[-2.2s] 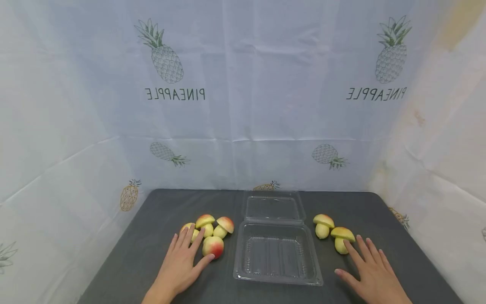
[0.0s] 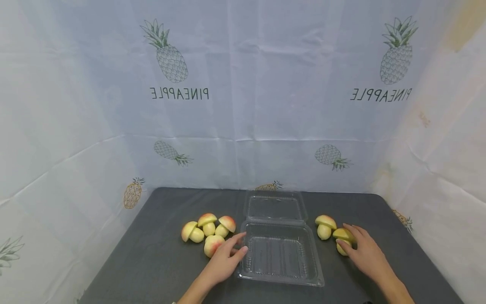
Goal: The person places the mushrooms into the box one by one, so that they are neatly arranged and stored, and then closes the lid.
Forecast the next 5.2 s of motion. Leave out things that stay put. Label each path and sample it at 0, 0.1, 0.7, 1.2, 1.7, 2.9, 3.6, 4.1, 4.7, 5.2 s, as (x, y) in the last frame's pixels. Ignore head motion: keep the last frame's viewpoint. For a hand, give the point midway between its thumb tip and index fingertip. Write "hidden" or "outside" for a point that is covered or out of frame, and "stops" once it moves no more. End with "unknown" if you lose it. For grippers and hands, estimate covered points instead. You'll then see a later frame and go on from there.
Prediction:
toy mushroom with yellow-orange cap: (344, 241) (344, 241) (343, 240) (346, 239) (343, 235) (304, 231) (283, 234) (271, 238) (262, 240) (258, 240)
right hand: (343, 236) (342, 236) (345, 237) (348, 235) (345, 230) (303, 228) (282, 231) (270, 235) (260, 238) (258, 237)

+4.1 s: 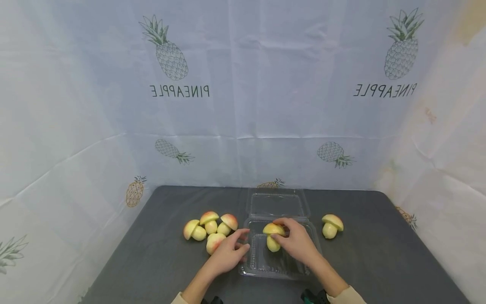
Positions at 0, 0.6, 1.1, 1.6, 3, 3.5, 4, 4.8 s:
toy mushroom with yellow-orange cap: (273, 236) (264, 238) (260, 238) stops
right hand: (272, 233) (263, 236) (260, 236) (272, 232) (320, 231) (330, 224) (335, 218) (334, 220)

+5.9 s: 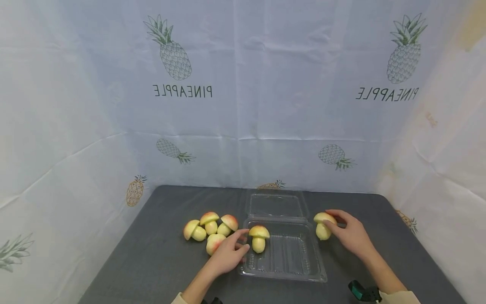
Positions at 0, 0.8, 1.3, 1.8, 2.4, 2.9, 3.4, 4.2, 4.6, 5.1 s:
toy mushroom with pale yellow and pink cap: (324, 225) (305, 228) (290, 234) (281, 238) stops
right hand: (327, 218) (306, 221) (289, 228) (279, 232) (276, 235) (280, 235) (291, 235) (312, 242) stops

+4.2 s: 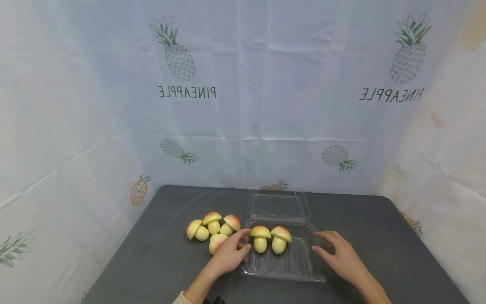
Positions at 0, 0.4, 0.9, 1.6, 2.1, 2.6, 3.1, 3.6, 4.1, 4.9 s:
toy mushroom with red and yellow cap: (218, 244) (218, 244) (218, 244) (218, 244) (218, 244) (221, 245) (223, 246) (223, 245) (226, 240) (245, 234)
left hand: (252, 242) (252, 240) (250, 240) (236, 240) (224, 239) (224, 250) (224, 250) (226, 247) (228, 240) (246, 230)

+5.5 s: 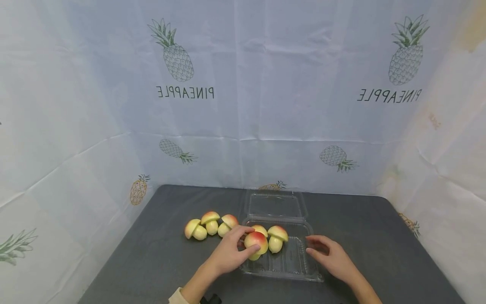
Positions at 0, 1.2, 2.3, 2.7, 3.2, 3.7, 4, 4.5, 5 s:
toy mushroom with red and yellow cap: (256, 245) (255, 256) (267, 259) stops
left hand: (258, 242) (258, 255) (250, 253) (235, 243) (217, 228) (201, 224) (197, 224) stops

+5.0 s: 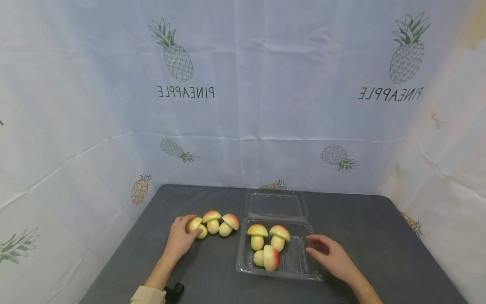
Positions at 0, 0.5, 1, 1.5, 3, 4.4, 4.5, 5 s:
toy mushroom with yellow cap: (197, 228) (196, 225) (208, 221) (224, 221) (275, 231) (299, 237) (299, 238) (298, 242)
left hand: (197, 226) (198, 222) (209, 219) (228, 220) (281, 229) (304, 236) (304, 237) (299, 234)

